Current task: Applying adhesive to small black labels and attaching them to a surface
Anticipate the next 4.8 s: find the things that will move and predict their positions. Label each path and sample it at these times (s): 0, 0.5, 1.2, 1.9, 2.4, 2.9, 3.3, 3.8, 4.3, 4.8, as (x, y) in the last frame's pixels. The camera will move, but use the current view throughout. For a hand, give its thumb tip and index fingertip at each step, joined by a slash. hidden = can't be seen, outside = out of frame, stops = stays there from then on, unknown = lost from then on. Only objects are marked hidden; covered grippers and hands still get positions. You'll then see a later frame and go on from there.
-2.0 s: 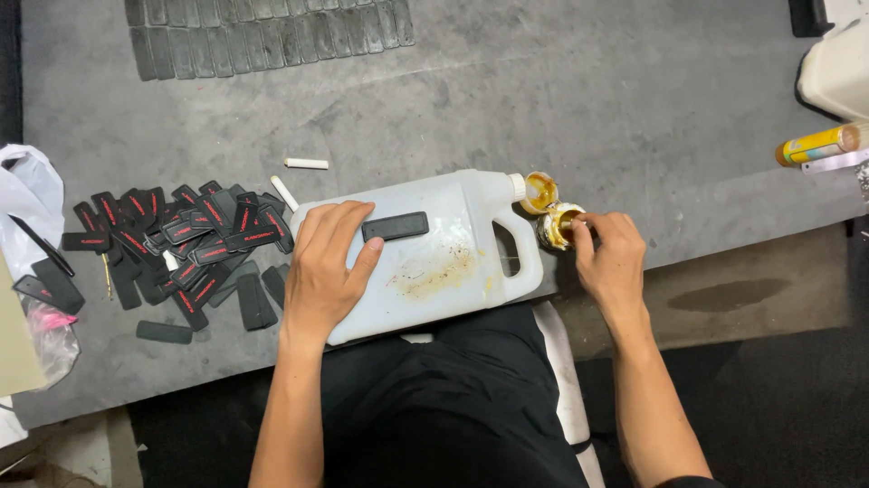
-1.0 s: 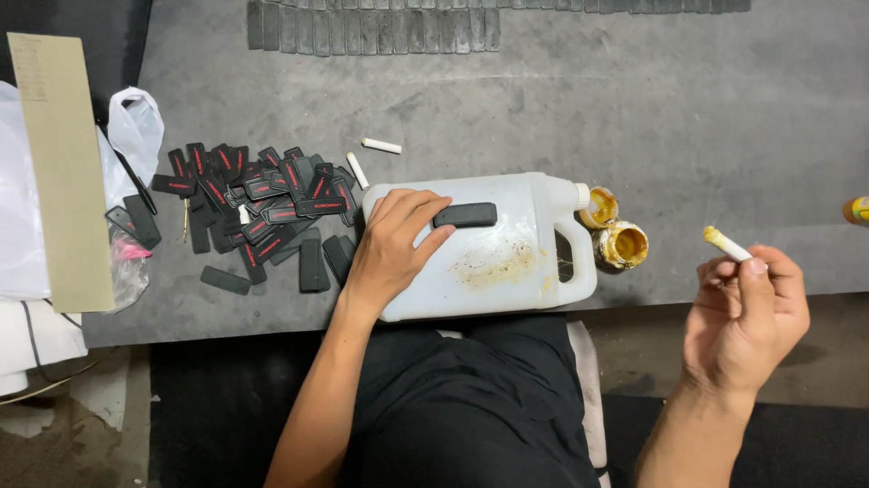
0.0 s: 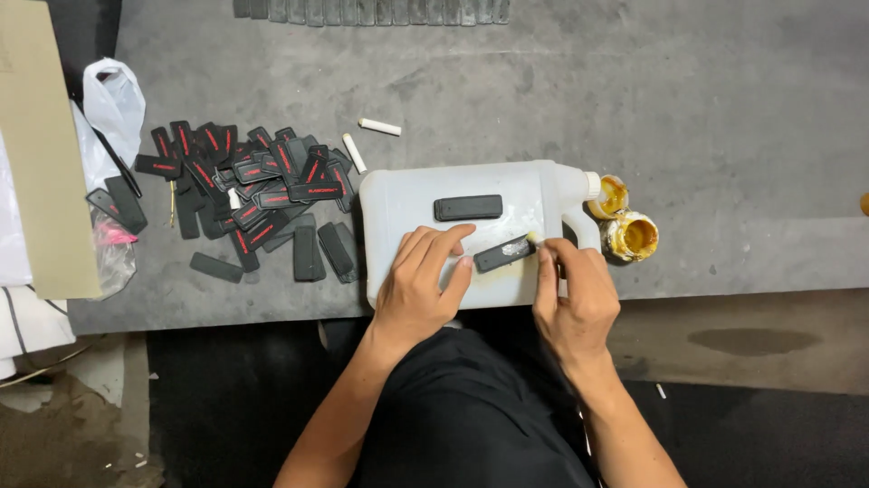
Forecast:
white glue applicator stick: (540, 245) (504, 255) (542, 238) (545, 250) (518, 259) (511, 254) (549, 251) (535, 232) (568, 281) (639, 272)
left hand: (467, 254)/(474, 228) (436, 239)/(447, 216) (441, 241)/(454, 225) (450, 244)/(464, 227) (448, 244)/(462, 227) (443, 242)/(456, 225) (447, 242)/(460, 226) (449, 243)/(461, 227) (452, 244)/(464, 228) (465, 250)/(477, 232)
right hand: (549, 248)/(546, 242) (504, 261)/(502, 257) (556, 241)/(554, 237) (556, 254)/(552, 253) (525, 267)/(520, 263) (519, 259)/(513, 256) (561, 256)/(557, 252) (544, 239)/(539, 236) (583, 283)/(579, 277) (631, 282)/(647, 286)

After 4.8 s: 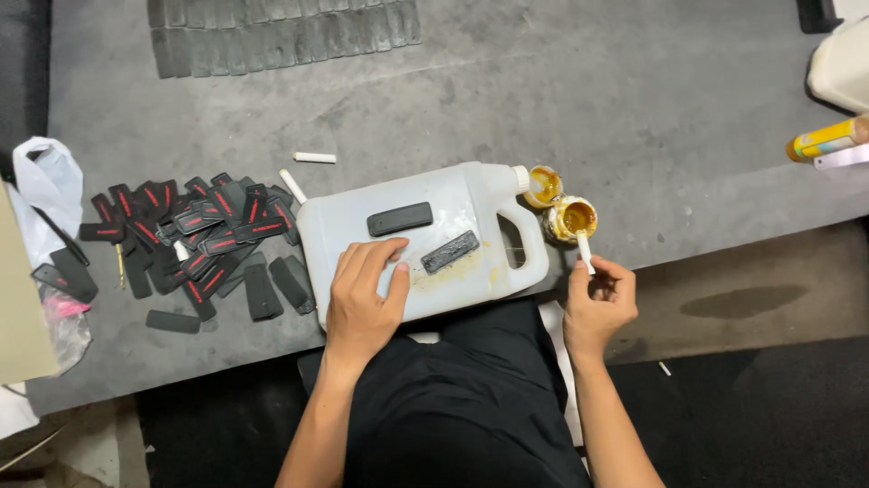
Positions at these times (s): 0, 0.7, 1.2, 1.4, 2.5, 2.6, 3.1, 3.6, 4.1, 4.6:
black rectangular label: (449, 251) (450, 252) (442, 264) (455, 255) (427, 23) stops
left hand: (400, 260)/(408, 240) (432, 273)/(424, 256) (428, 275)/(428, 263) (416, 272)/(414, 248) (408, 253)/(406, 236) (410, 254)/(405, 238) (406, 255)/(403, 237) (404, 253)/(404, 236) (405, 256)/(406, 241) (386, 234)/(377, 214)
right hand: (581, 263)/(595, 265) (561, 273)/(582, 268) (461, 253)/(467, 253) (464, 245)/(471, 246) (446, 23)/(439, 30) (443, 24)/(435, 24) (447, 3)/(436, 14) (447, 50)/(446, 46) (447, 54)/(444, 51) (522, 118)/(520, 108)

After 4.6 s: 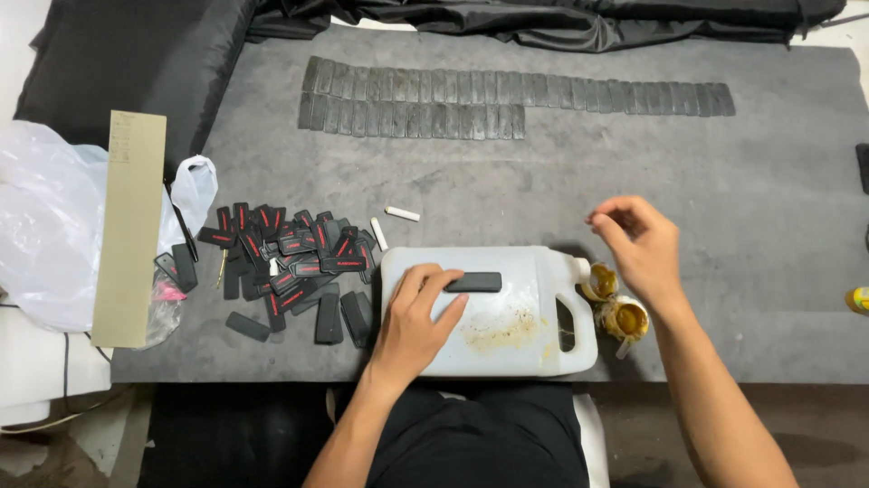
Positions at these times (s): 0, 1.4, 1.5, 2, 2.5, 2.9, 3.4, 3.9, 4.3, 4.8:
white glue applicator stick: (625, 348) (679, 342) (685, 339) (686, 351) (685, 333) (685, 297) (639, 288) (694, 306) (660, 319) (554, 328)
black rectangular label: (472, 282) (503, 321) stops
small white jar of amber glue: (625, 320) (625, 320) (625, 320) (634, 329) (634, 311) (625, 292) stops
glue-coated jar lid: (600, 282) (600, 282) (600, 282) (600, 282) (593, 300) (599, 312) stops
left hand: (462, 292)/(458, 273) (495, 335)/(495, 318) (493, 335)/(494, 319) (493, 336)/(491, 318) (491, 336)/(494, 320) (493, 336)/(494, 321) (493, 338)/(494, 321) (490, 336)/(491, 319) (486, 332)/(489, 318) (477, 340)/(483, 334)
right hand: (596, 218)/(596, 210) (686, 349)/(689, 345) (692, 345)/(696, 344) (708, 358)/(686, 359) (698, 336)/(680, 341) (707, 301)/(691, 303) (642, 293)/(644, 284) (711, 306)/(711, 304) (665, 317)/(666, 314) (564, 331)/(566, 323)

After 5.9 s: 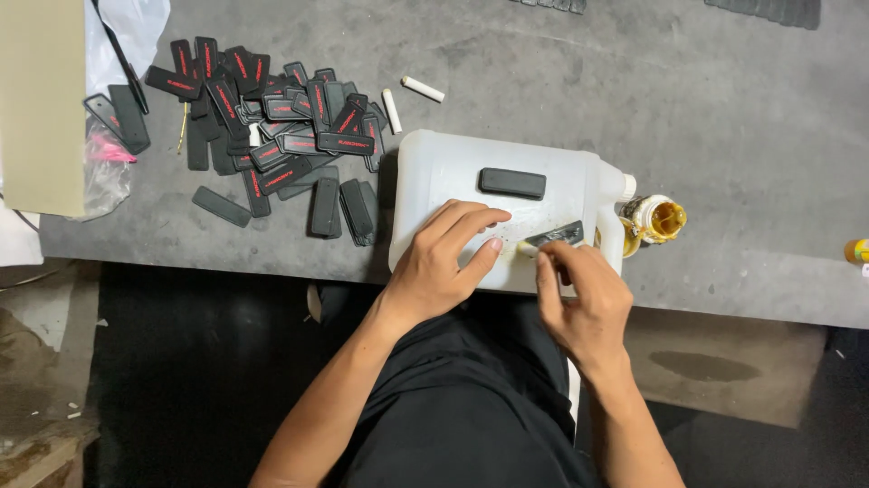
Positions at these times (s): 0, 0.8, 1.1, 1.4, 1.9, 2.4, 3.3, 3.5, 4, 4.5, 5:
white glue applicator stick: (532, 251) (517, 265) (576, 242) (561, 246) (538, 239) (584, 238) (587, 224) (592, 225) (578, 245) (594, 236) (542, 244)
right hand: (543, 253)/(541, 251) (531, 265)/(526, 257) (594, 246)/(592, 244) (575, 250)/(570, 247) (549, 245)/(545, 245) (599, 243)/(592, 241) (601, 226)/(595, 224) (606, 228)/(601, 226) (589, 250)/(583, 248) (606, 237)/(601, 235) (549, 248)/(547, 244)

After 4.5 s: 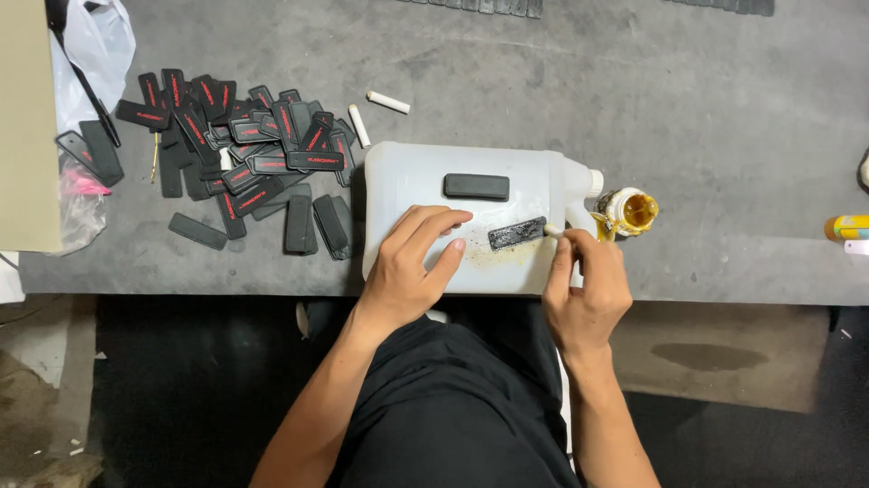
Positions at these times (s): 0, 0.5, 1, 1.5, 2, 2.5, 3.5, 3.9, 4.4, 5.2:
white glue applicator stick: (557, 233) (506, 245) (556, 258) (570, 282) (597, 310) (648, 246) (632, 240) stops
black rectangular label: (517, 233) (517, 233) (550, 222) (573, 263) (573, 263) (573, 263) (578, 259) (671, 198) (579, 33) outside
left hand: (460, 236)/(469, 216) (461, 237)/(470, 216) (461, 238)/(470, 218) (469, 236)/(479, 219) (472, 238)/(483, 223) (475, 237)/(485, 222) (473, 238)/(481, 223) (472, 240)/(482, 223) (477, 227)/(484, 210) (467, 225)/(476, 208)
right hand: (569, 233)/(565, 232) (514, 249)/(512, 245) (577, 260)/(570, 257) (581, 288)/(583, 280) (611, 321)/(609, 317) (642, 256)/(656, 258) (584, 266)/(580, 262) (670, 210)/(673, 204) (595, 46)/(587, 48) outside

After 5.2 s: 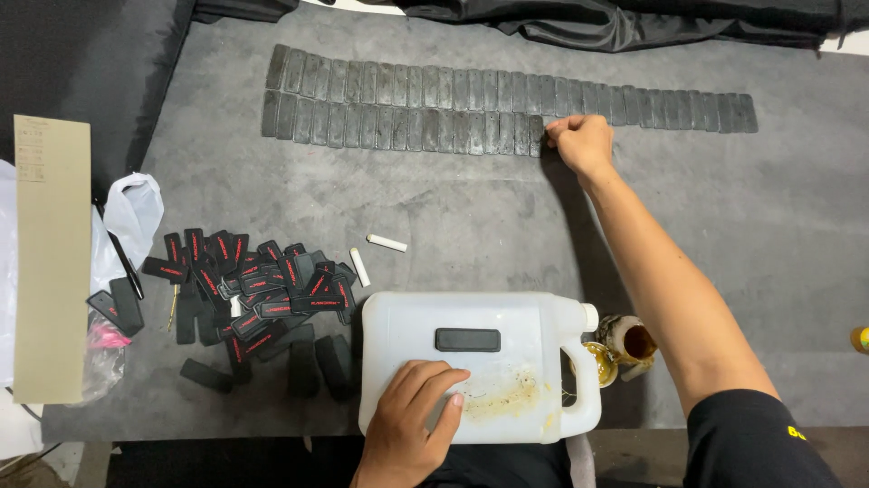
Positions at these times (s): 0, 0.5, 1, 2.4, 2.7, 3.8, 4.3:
white glue applicator stick: (635, 370) (635, 370) (635, 370) (679, 354) (641, 390) (488, 410) (463, 422)
black rectangular label: (467, 340) (467, 340) (461, 346) (497, 400) (494, 399) (483, 399) (483, 399)
left hand: (455, 395)/(464, 376) (424, 376)/(431, 354) (448, 368)/(449, 342) (469, 415)/(469, 393) (468, 415)/(470, 395) (435, 426)/(444, 405) (431, 425)/(442, 404)
right hand: (559, 135)/(546, 133) (695, 282)/(689, 272) (619, 386)/(647, 380) (694, 358)/(689, 353) (665, 388)/(660, 384) (503, 406)/(502, 402) (475, 417)/(471, 419)

